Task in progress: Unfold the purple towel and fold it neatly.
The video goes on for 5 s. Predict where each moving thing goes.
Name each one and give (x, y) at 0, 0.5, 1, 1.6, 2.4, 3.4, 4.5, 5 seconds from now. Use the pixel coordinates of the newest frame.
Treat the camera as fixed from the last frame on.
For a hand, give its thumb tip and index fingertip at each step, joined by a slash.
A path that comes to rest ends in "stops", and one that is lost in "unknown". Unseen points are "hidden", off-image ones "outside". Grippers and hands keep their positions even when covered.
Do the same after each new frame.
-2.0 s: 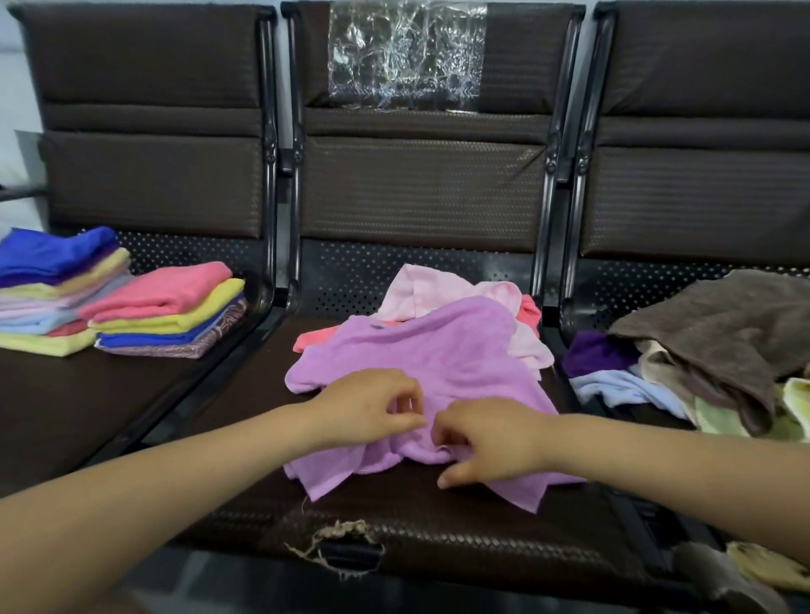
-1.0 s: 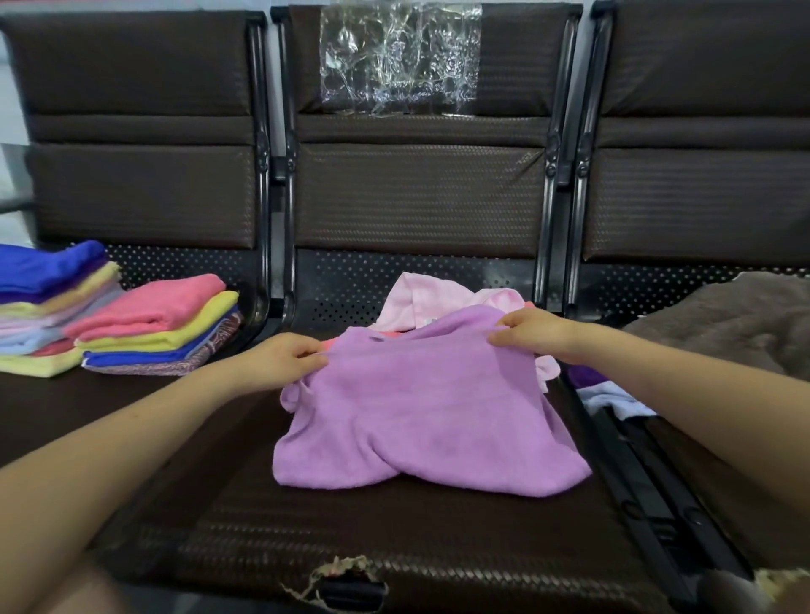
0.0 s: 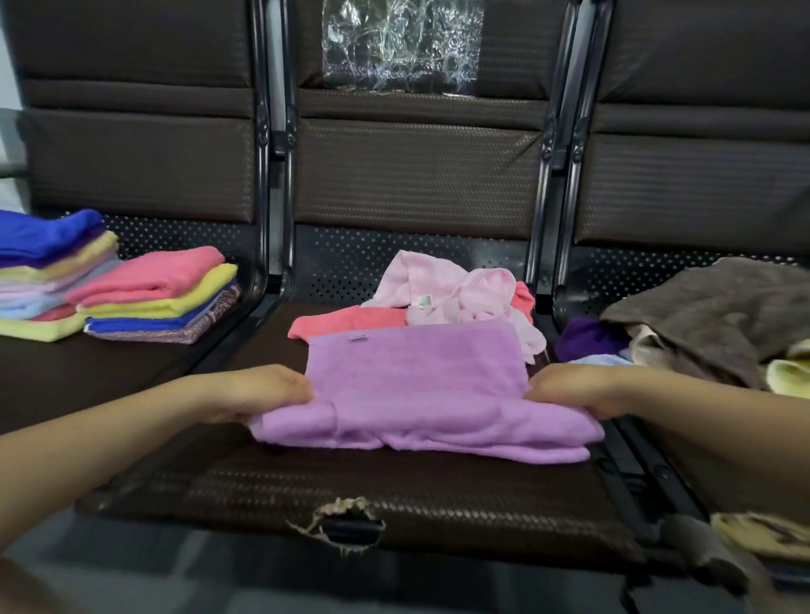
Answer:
light purple towel: (420, 395) (429, 383) (431, 385) (431, 387) (408, 393) (435, 289) (391, 421) (397, 419)
left hand: (309, 397)/(305, 412) (314, 311)/(316, 323) (332, 328)/(321, 336) (344, 340)/(343, 342) (318, 354)/(322, 353) (267, 166)/(276, 166) (283, 259)/(273, 277) (303, 294)/(291, 296)
right hand: (518, 398)/(520, 408) (514, 317)/(525, 327) (484, 323)/(493, 326) (484, 326)/(500, 327) (477, 386)/(476, 386) (574, 173)/(556, 178) (501, 292)/(499, 295) (479, 289)/(475, 282)

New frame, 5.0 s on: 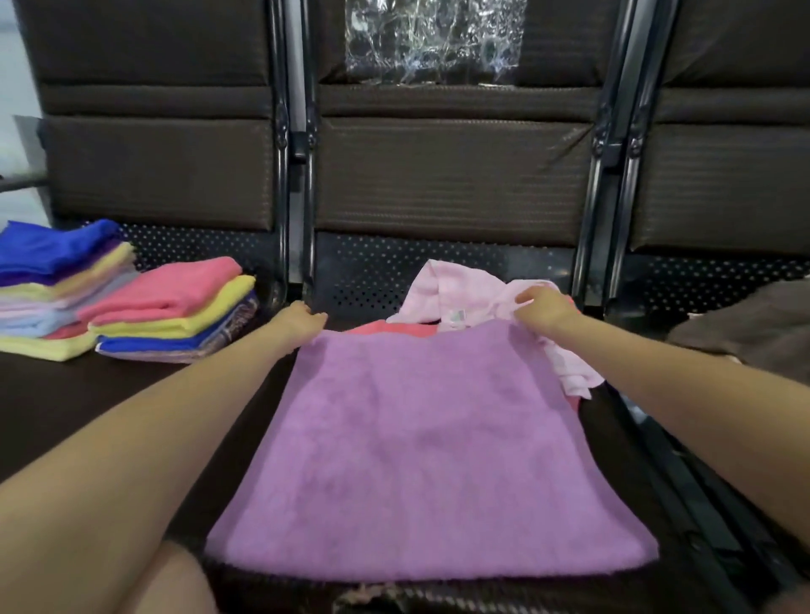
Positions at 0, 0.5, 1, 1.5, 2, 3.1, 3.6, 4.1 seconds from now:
light purple towel: (428, 456) (429, 449) (439, 429) (423, 434) (447, 512) (429, 415) (434, 420) (436, 419)
left hand: (324, 312)/(311, 313) (376, 406)/(373, 420) (418, 460)/(413, 458) (326, 431)/(293, 440) (320, 486)/(286, 488) (313, 359)/(299, 357) (336, 385)/(313, 391) (325, 390)/(321, 388)
right hand: (521, 306)/(516, 298) (478, 514)/(473, 502) (491, 509)/(493, 480) (558, 427)/(571, 446) (576, 483)/(606, 512) (532, 396)/(568, 418) (551, 419)/(555, 416) (532, 390)/(543, 399)

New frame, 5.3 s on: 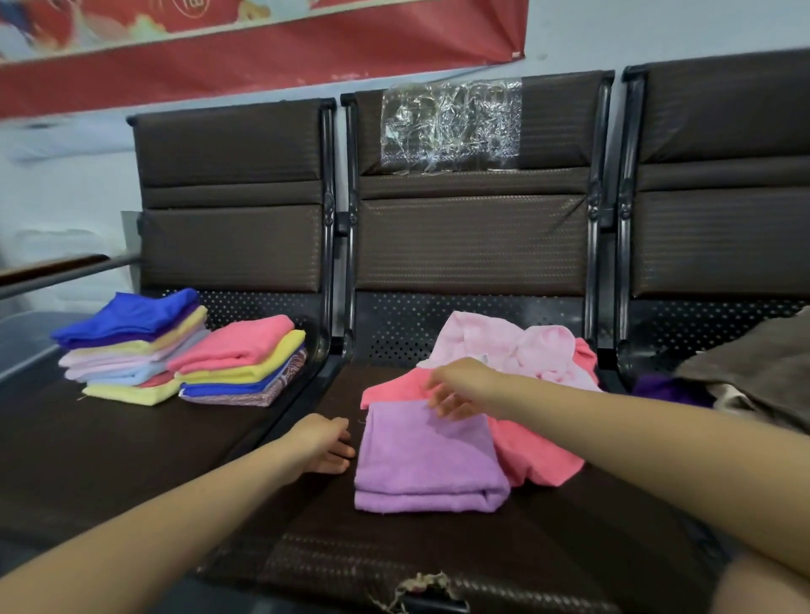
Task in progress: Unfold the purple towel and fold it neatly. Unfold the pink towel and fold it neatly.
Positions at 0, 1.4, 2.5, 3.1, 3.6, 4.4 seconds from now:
light purple towel: (427, 458) (243, 329) (235, 334) stops
coral pink towel: (519, 437) (519, 437) (463, 429) (475, 426) (408, 344) (460, 542)
pale pink towel: (509, 351) (509, 351) (509, 351) (509, 351) (482, 418) (431, 402)
left hand: (345, 420)/(348, 442) (226, 333)/(207, 335) (423, 394)/(416, 402) (427, 394)/(413, 402) (296, 318)/(327, 346) (404, 438)/(407, 455)
right hand: (431, 385)/(428, 393) (258, 335)/(266, 340) (490, 463)/(505, 465) (522, 407)/(536, 407) (476, 275)/(474, 286) (463, 425)/(462, 381)

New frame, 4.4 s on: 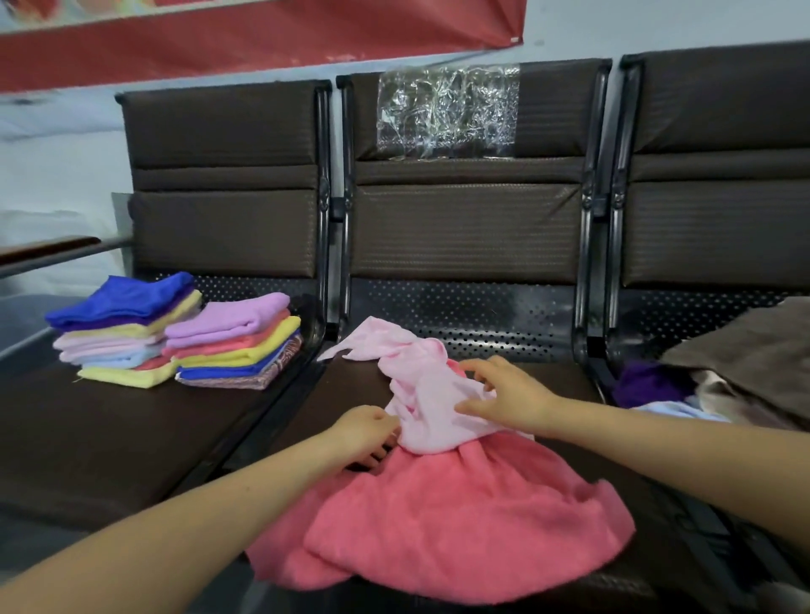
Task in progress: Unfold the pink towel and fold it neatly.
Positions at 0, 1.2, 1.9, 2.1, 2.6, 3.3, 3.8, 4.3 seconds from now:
coral pink towel: (449, 519) (448, 475) (406, 457) (410, 453) (433, 419) (415, 451) (441, 428) (452, 419)
pale pink towel: (424, 386) (421, 342) stops
left hand: (397, 421)/(400, 437) (411, 365)/(422, 376) (356, 416)/(341, 425) (367, 376)/(347, 399) (357, 328)/(356, 340) (425, 372)/(433, 379) (406, 422)/(387, 435) (426, 419)/(421, 422)
right hand: (454, 408)/(454, 366) (454, 448)/(455, 418) (545, 393)/(554, 406) (527, 381)/(528, 389) (518, 300)/(516, 303) (487, 499)/(463, 469) (500, 397)/(493, 404) (473, 483)/(472, 464)

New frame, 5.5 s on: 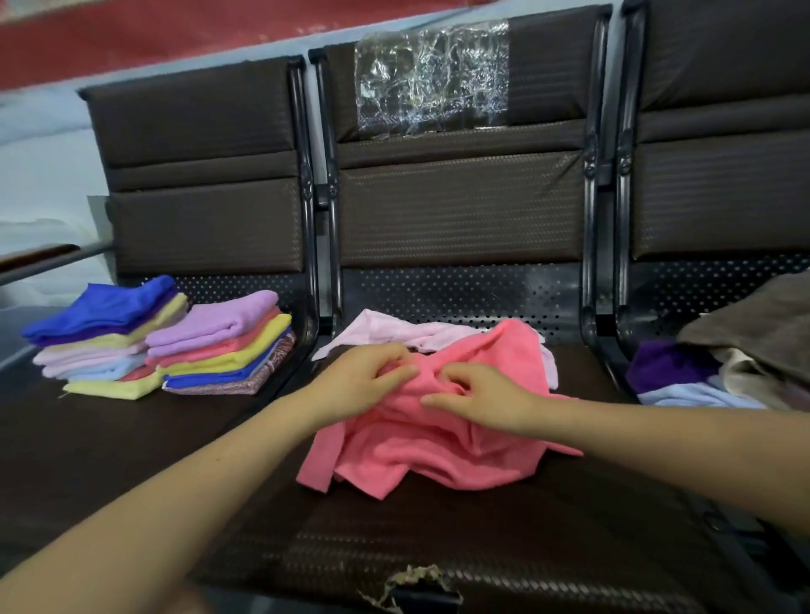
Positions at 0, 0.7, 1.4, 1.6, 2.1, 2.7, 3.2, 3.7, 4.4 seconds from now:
coral pink towel: (437, 418) (452, 415) (473, 473) (478, 472) (475, 454) (487, 460) (482, 456) (482, 350) (531, 415)
left hand: (420, 368)/(407, 379) (373, 391)/(371, 402) (372, 455)/(354, 470) (388, 432)/(370, 445) (360, 376)/(358, 385) (377, 405)/(373, 411) (345, 419)/(347, 424) (300, 265)/(319, 253) (213, 134)/(207, 109)
right hand: (419, 399)/(457, 396) (521, 381)/(530, 384) (580, 469)/(596, 476) (559, 412)/(584, 418) (535, 368)/(541, 376) (532, 376)/(538, 384) (532, 354)/(560, 373) (619, 193)/(618, 227) (771, 56)/(755, 62)

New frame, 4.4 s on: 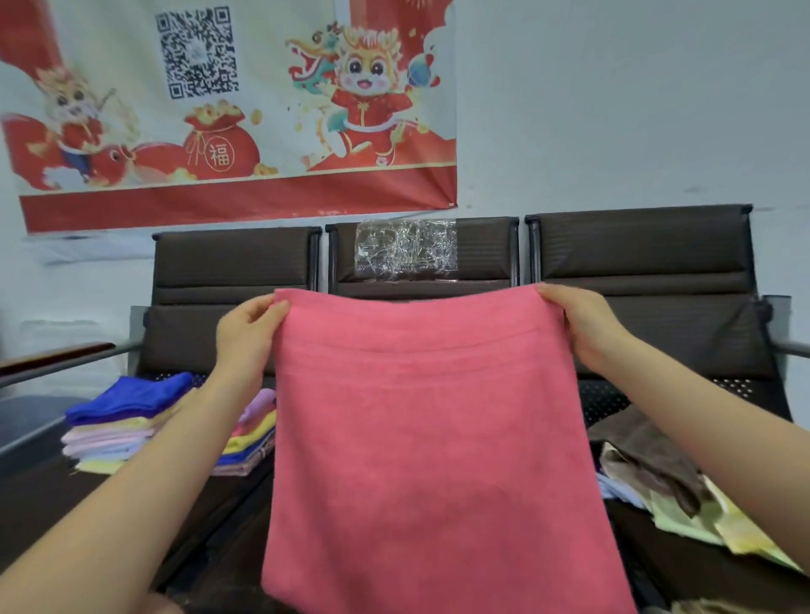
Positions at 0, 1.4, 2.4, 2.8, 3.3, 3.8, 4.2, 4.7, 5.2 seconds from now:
coral pink towel: (437, 456) (404, 522) (406, 500) (398, 495) (397, 494) (400, 518) (399, 515) (397, 509) (392, 504)
left hand: (284, 302)/(282, 289) (386, 537)/(379, 541) (390, 530)/(374, 515) (352, 508)/(322, 505) (316, 489)/(327, 490) (320, 477)/(320, 484) (327, 474)/(326, 469) (326, 494)/(317, 496) (323, 486)/(332, 489)
right hand: (534, 288)/(528, 290) (410, 580)/(422, 565) (436, 539)/(456, 530) (452, 501)/(479, 500) (468, 470)/(473, 490) (473, 471)/(478, 480) (502, 477)/(510, 489) (470, 491)/(476, 495) (436, 440)/(435, 440)

